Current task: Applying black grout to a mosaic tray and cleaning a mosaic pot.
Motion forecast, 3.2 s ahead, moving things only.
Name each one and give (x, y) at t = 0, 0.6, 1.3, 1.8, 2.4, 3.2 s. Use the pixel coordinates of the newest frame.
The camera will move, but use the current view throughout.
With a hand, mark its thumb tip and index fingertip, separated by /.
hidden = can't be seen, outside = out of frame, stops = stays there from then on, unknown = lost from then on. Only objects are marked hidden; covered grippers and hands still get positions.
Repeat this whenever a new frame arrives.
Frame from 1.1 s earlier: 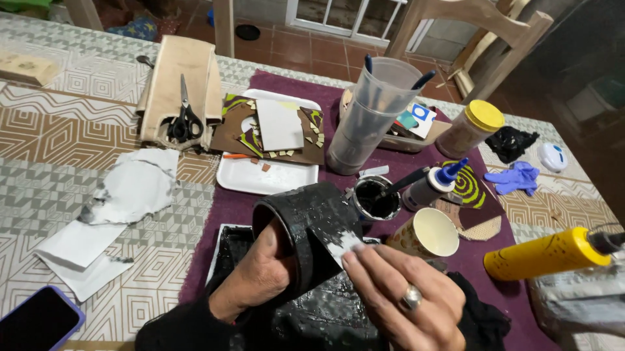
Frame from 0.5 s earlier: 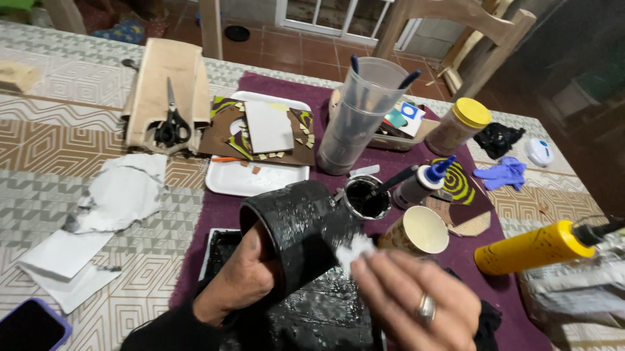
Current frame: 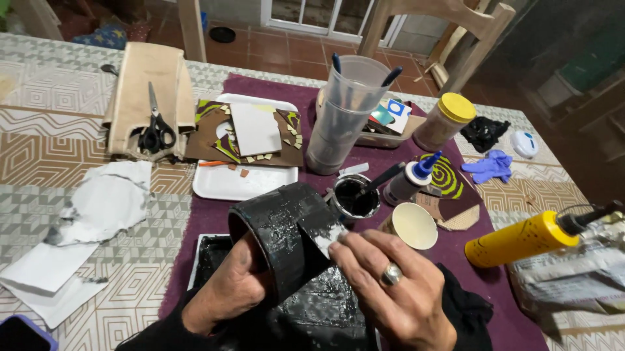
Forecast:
grout-smeared white scraper card: (323, 235) (314, 245) (314, 246) (324, 264) (316, 272) (319, 270)
left hand: (286, 272)/(295, 226) (287, 276)/(295, 229) (280, 277)/(295, 234) (278, 273)/(293, 221) (281, 277)/(295, 225) (267, 262)/(258, 223)
right hand: (343, 252)/(335, 242) (329, 266)/(321, 254) (330, 270)/(321, 255) (333, 290)/(324, 283) (334, 293)/(320, 288) (332, 286)/(322, 288)

